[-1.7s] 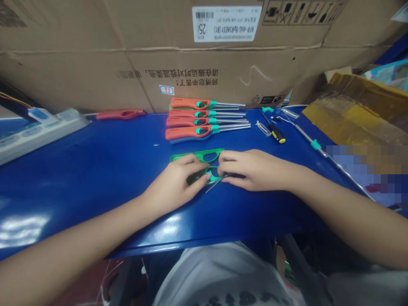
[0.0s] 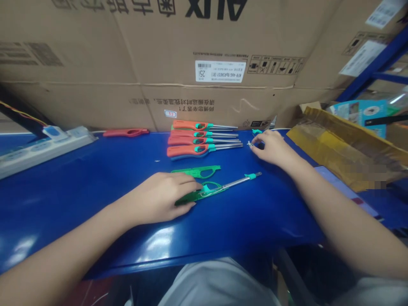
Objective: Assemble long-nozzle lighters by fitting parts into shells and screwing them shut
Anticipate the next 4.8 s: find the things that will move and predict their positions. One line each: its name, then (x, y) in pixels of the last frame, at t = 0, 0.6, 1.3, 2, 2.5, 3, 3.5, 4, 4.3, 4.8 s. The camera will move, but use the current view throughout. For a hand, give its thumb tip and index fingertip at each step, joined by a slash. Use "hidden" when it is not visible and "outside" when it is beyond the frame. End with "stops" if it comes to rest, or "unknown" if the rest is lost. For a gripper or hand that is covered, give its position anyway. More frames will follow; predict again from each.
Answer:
small metal rod part with white tip: (252, 145) (247, 150) (206, 175) (207, 184) (205, 179) (204, 180) (203, 181) (204, 183) (202, 185) (202, 186)
left hand: (192, 203)/(202, 192) (196, 199)/(204, 192) (209, 186)/(212, 174) (210, 193)/(206, 190) (210, 186)/(205, 184) (210, 186)/(204, 180) (209, 187)/(204, 182) (209, 189)/(204, 184) (210, 190)/(205, 185) (211, 191)/(207, 186)
right hand: (252, 147)/(252, 145) (249, 151)/(252, 153) (209, 187)/(212, 189) (211, 185)/(213, 185) (216, 183)/(212, 184) (215, 189)/(216, 188) (211, 184)/(212, 185) (213, 187)/(212, 186) (213, 187)/(211, 187) (214, 188)/(211, 190)

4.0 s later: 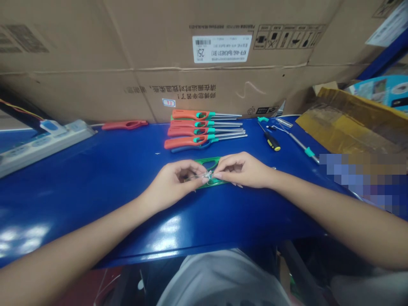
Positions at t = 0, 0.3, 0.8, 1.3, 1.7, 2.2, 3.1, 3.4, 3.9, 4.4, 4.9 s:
small metal rod part with white tip: (205, 175) (204, 177) (203, 178) (204, 179) (204, 177) (204, 177) (203, 174) (205, 174) (200, 174) (199, 184) (200, 184)
left hand: (211, 181)/(206, 176) (212, 182)/(207, 178) (213, 183)/(209, 178) (213, 184)/(210, 178) (212, 183)/(209, 177) (212, 180)/(210, 175) (210, 177)/(209, 174) (211, 177)/(210, 174) (203, 180)/(204, 174) (200, 190)/(197, 186) (198, 187)/(198, 188)
right hand: (215, 179)/(215, 178) (216, 179)/(213, 180) (216, 180)/(214, 182) (215, 181)/(215, 184) (214, 177)/(216, 178) (210, 178)/(216, 179) (210, 173)/(213, 176) (210, 175)/(213, 177) (213, 168)/(214, 171) (213, 168)/(214, 171) (217, 181)/(207, 178)

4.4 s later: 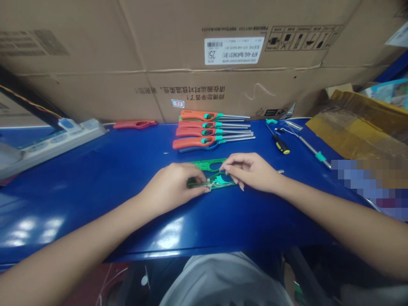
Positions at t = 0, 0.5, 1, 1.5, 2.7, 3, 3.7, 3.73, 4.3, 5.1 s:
green shell cover half: (203, 165) (203, 165) (203, 165) (203, 165) (203, 165) (203, 165) (210, 158) (210, 156) (216, 166) (212, 169)
left hand: (208, 190)/(204, 186) (205, 188)/(205, 188) (204, 187)/(203, 189) (204, 187)/(205, 188) (204, 188)/(200, 191) (205, 188)/(200, 191) (201, 170)/(207, 162) (201, 169)/(208, 160) (206, 194)/(208, 182) (208, 190)/(211, 185)
right hand: (221, 169)/(222, 172) (225, 183)/(215, 179) (225, 199)/(209, 185) (227, 193)/(208, 179) (225, 199)/(210, 190) (225, 201)/(209, 190) (231, 165)/(232, 166) (231, 164)/(233, 164) (233, 163)/(232, 161) (219, 187)/(218, 183)

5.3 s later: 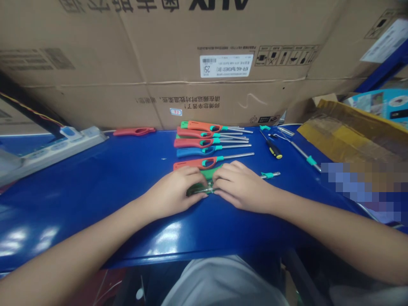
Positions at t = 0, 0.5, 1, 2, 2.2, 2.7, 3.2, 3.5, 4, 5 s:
green lighter body with metal nozzle: (211, 190) (214, 189) (218, 186) (217, 186) (218, 187) (218, 186) (216, 185) (215, 180) stops
green shell cover half: (208, 174) (208, 174) (213, 173) (211, 181) (212, 185) (212, 184) (211, 182) (212, 179) (211, 177) (211, 181)
left hand: (206, 194)/(207, 190) (206, 190)/(207, 191) (204, 185)/(205, 179) (203, 190)/(208, 181) (202, 194)/(207, 185) (203, 194)/(206, 185) (201, 191)/(204, 183) (204, 186)/(206, 182) (207, 186)/(208, 175) (208, 191)/(206, 182)
right hand: (216, 192)/(215, 189) (219, 188)/(215, 186) (230, 169)/(225, 164) (229, 184)/(227, 178) (229, 188)/(219, 176) (229, 187)/(220, 178) (229, 186)/(219, 177) (227, 183)/(224, 181) (225, 177)/(234, 180) (227, 184)/(224, 181)

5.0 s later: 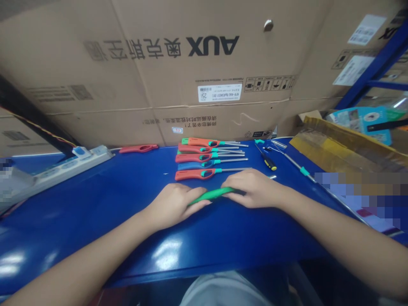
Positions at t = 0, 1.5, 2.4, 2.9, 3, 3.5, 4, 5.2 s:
green lighter body with metal nozzle: (215, 195) (212, 185) (211, 184) (210, 188) (211, 187) (214, 186) (219, 194) (213, 198)
green shell cover half: (210, 194) (205, 185) (205, 184) (205, 188) (206, 187) (209, 184) (213, 192) (210, 197)
black and yellow screwdriver: (268, 162) (268, 162) (268, 162) (268, 162) (268, 162) (268, 162) (268, 162) (187, 168)
left hand: (208, 204)/(206, 196) (201, 197)/(203, 184) (201, 180)/(202, 197) (203, 197)/(202, 196) (202, 195)/(205, 189) (204, 193)/(204, 187) (207, 201)/(210, 190) (205, 208)/(211, 194)
right hand: (225, 197)/(222, 194) (231, 182)/(231, 179) (234, 180)/(227, 179) (230, 186)/(227, 185) (230, 185)/(227, 183) (232, 185)/(231, 184) (235, 193)/(247, 189) (183, 170)/(179, 171)

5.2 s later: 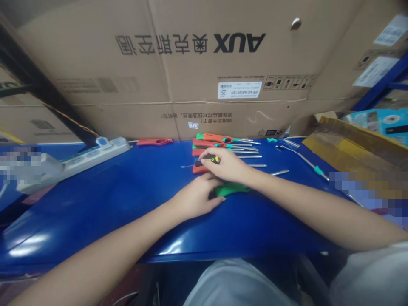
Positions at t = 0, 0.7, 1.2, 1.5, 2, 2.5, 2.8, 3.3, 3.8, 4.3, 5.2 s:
green lighter body with metal nozzle: (232, 190) (232, 190) (246, 193) (249, 191) (249, 191) (249, 191) (249, 191) (249, 191) (249, 191) (250, 190) (246, 192)
green shell cover half: (228, 189) (227, 189) (241, 192) (244, 190) (244, 190) (244, 190) (244, 190) (244, 190) (244, 190) (245, 190) (242, 191)
black and yellow screwdriver: (210, 159) (211, 155) (251, 152) (254, 158) (253, 159) (254, 159) (256, 159) (255, 161) (256, 161) (260, 164) (257, 165)
left hand: (224, 198)/(228, 186) (225, 199)/(225, 190) (235, 208)/(235, 189) (233, 193)/(231, 178) (232, 189)/(233, 190) (233, 190)/(235, 192) (234, 191)/(235, 193) (235, 193)/(236, 194) (235, 195)/(236, 195) (235, 202)/(235, 205) (235, 203)/(234, 206)
right hand: (204, 161)/(200, 163) (203, 154)/(200, 156) (254, 135)/(254, 148) (255, 141)/(254, 153) (255, 141)/(254, 154) (254, 144)/(254, 154) (257, 141)/(257, 153) (255, 142)/(255, 154) (256, 143)/(257, 154) (258, 148)/(257, 159) (247, 177)/(253, 147)

